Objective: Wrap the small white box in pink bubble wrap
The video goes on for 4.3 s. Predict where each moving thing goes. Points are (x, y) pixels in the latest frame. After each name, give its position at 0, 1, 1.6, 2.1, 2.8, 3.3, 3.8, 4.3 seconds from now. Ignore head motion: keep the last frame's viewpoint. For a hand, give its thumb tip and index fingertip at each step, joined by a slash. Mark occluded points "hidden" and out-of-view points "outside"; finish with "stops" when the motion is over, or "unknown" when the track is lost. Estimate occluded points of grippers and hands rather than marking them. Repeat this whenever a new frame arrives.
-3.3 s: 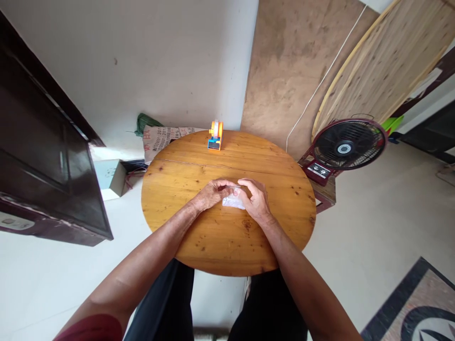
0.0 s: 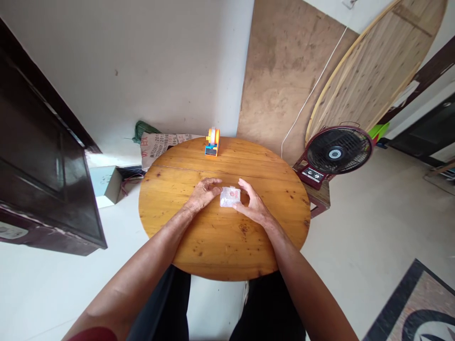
left hand: (222, 189)/(222, 182) (231, 190)/(226, 182) (235, 192)/(226, 181) (235, 192)/(227, 181) (234, 191)/(231, 186) (233, 190)/(231, 186) (228, 186)/(224, 182) (231, 189)/(228, 183)
right hand: (235, 206)/(239, 179) (235, 202)/(240, 179) (236, 183)/(236, 179) (234, 180)/(232, 183) (236, 188)/(233, 196) (236, 196)/(232, 193) (236, 208)/(239, 178) (236, 199)/(236, 179)

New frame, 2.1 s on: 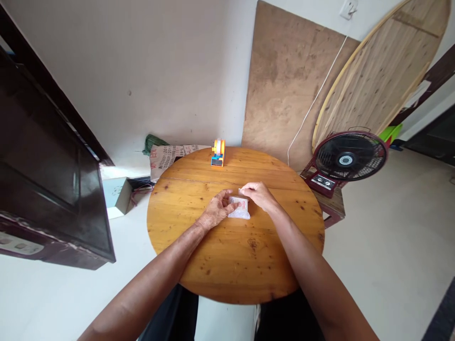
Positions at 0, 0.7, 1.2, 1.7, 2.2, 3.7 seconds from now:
left hand: (242, 204)/(234, 193) (241, 203)/(238, 198) (240, 203)/(237, 198) stops
right hand: (241, 191)/(239, 194) (243, 200)/(241, 208) (243, 209)/(239, 206) (244, 221)/(246, 190) (243, 212)/(243, 191) (246, 210)/(249, 188)

